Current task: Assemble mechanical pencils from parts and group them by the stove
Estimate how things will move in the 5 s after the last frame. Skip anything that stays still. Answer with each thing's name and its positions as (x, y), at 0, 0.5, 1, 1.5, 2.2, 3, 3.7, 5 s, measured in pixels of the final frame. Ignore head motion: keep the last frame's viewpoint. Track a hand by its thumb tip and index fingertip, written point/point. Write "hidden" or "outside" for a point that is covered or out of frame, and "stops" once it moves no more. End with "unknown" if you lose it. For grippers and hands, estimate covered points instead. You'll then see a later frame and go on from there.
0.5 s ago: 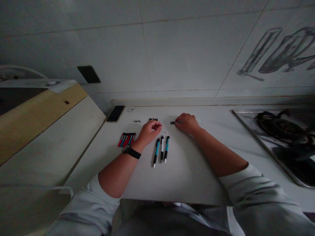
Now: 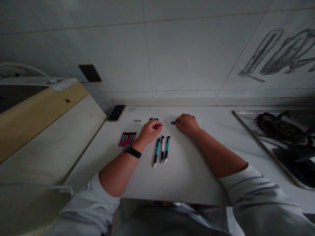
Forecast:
tiny white plastic cap: (165, 132) (165, 132) (171, 126) (178, 118) (203, 120) hidden hidden hidden
left hand: (161, 127)/(162, 126) (161, 127)/(162, 126) (160, 125)/(160, 124) (160, 126)/(161, 125) (161, 127)/(162, 127) (162, 127)/(163, 126) (168, 130)/(167, 128) (167, 130)/(167, 132)
right hand: (177, 123)/(176, 122) (177, 123)/(176, 122) (172, 127)/(170, 125) (180, 119)/(178, 119) (203, 122)/(202, 122) (206, 120)/(204, 117) (172, 135)/(172, 135) (176, 127)/(175, 135)

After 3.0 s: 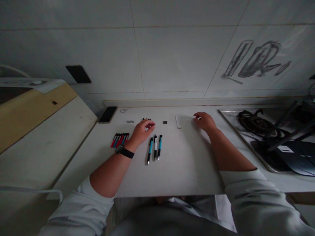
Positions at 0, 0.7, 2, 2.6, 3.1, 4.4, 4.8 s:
small silver pen tip: hidden hidden (158, 128) (158, 127) (159, 129) (126, 122) (126, 122)
left hand: (154, 127)/(155, 125) (159, 129)/(159, 128) (158, 129)/(159, 131) (158, 128)/(158, 131) (158, 129)/(159, 131) (125, 124)/(126, 125) (125, 124)/(124, 124)
right hand: (195, 119)/(194, 116) (164, 134)/(164, 134) (167, 126)/(166, 134) (165, 129)/(166, 130) (166, 127)/(166, 132) (168, 128)/(167, 127) (168, 129)/(167, 127)

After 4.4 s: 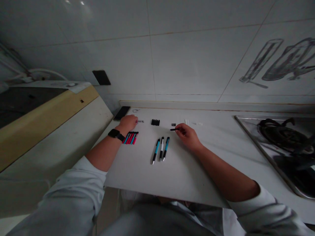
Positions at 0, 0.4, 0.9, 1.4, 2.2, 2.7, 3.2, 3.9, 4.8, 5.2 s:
blue and black pen barrel: (166, 147) (166, 147) (166, 147) (166, 147) (166, 147) (166, 147) (166, 147) (168, 150) (178, 138) (172, 135)
black pen grip section: (173, 130) (173, 130) (174, 131) (171, 130) hidden hidden hidden (152, 121) stops
left hand: (136, 123)/(137, 124) (136, 123)/(135, 123) (168, 136)/(175, 128) (170, 136)/(174, 128) (162, 126)/(161, 121) (161, 126)/(162, 121) (160, 124)/(161, 118) (163, 129)/(166, 128) (164, 132)/(167, 129) (166, 133)/(166, 133)
right hand: (176, 131)/(176, 130) (176, 132)/(175, 130) (176, 131)/(175, 127) (176, 132)/(176, 123) (177, 131)/(176, 125) (177, 132)/(176, 125) (176, 133)/(173, 130) (169, 148)/(170, 147) (180, 142)/(180, 141) (175, 138)/(173, 136)

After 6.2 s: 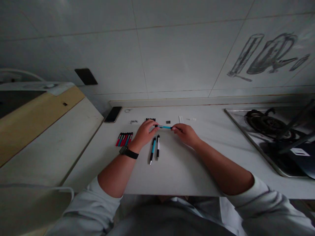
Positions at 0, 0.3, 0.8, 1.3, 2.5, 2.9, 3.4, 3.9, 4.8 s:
blue and black pen barrel: (164, 127) (165, 128) (165, 128) (165, 126) (164, 127) (165, 129) (160, 124) (159, 128) (135, 138)
left hand: (158, 128)/(159, 126) (159, 128)/(159, 128) (157, 127)/(159, 131) (157, 126)/(157, 126) (157, 126)/(158, 126) (158, 127)/(159, 126) (155, 124)/(155, 121) (155, 127)/(157, 123) (137, 132)/(139, 131)
right hand: (173, 129)/(171, 131) (173, 129)/(172, 131) (173, 130)/(170, 129) (174, 127)/(173, 130) (173, 130)/(171, 129) (171, 133)/(172, 130) (175, 131)/(174, 132) (179, 132)/(179, 132) (177, 132)/(177, 132)

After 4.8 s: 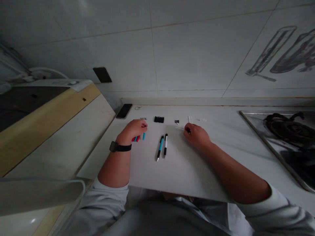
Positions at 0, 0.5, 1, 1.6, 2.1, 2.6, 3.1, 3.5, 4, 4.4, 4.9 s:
black pen grip section: (188, 130) (187, 131) (187, 131) (181, 131) (175, 130) (167, 131) stops
thin white pen refill: (180, 127) (179, 128) (178, 129) (186, 121) (182, 125) (184, 124) (201, 112) (194, 120) stops
left hand: (146, 129)/(148, 128) (145, 132)/(145, 130) (143, 133)/(142, 131) (162, 128)/(162, 126) (175, 133)/(175, 130) (172, 131)/(173, 130) (170, 130)/(170, 131) stops
right hand: (186, 131)/(185, 131) (186, 132)/(185, 132) (185, 132)/(184, 132) (182, 128)/(182, 128) (178, 129)/(179, 130) (181, 126)/(182, 127) (198, 117)/(197, 115) (196, 123)/(195, 119) (195, 124)/(194, 123) stops

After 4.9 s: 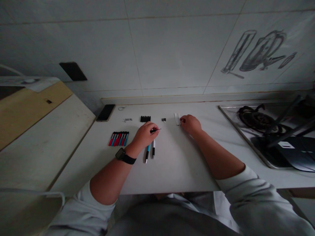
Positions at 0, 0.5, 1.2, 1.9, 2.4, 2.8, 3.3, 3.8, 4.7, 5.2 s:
small dark spring: (160, 129) (160, 129) (159, 128) (158, 129) (158, 129) (158, 128) (158, 129) (158, 127) (169, 118) (167, 120)
left hand: (157, 131)/(158, 131) (158, 131)/(158, 132) (156, 130)/(157, 131) (156, 130)/(157, 130) (155, 131)/(156, 131) (155, 131)/(156, 131) (156, 131)/(156, 131) (156, 129)/(156, 130) (155, 126)/(156, 126) (154, 125)/(154, 126)
right hand: (183, 121)/(180, 121) (180, 121)/(177, 121) (168, 127)/(165, 125) (166, 128)/(166, 128) (188, 112)/(187, 111) (197, 117)/(194, 115) (193, 117)/(191, 113) (191, 114)/(190, 110) (171, 115)/(171, 116) (170, 118)/(169, 118)

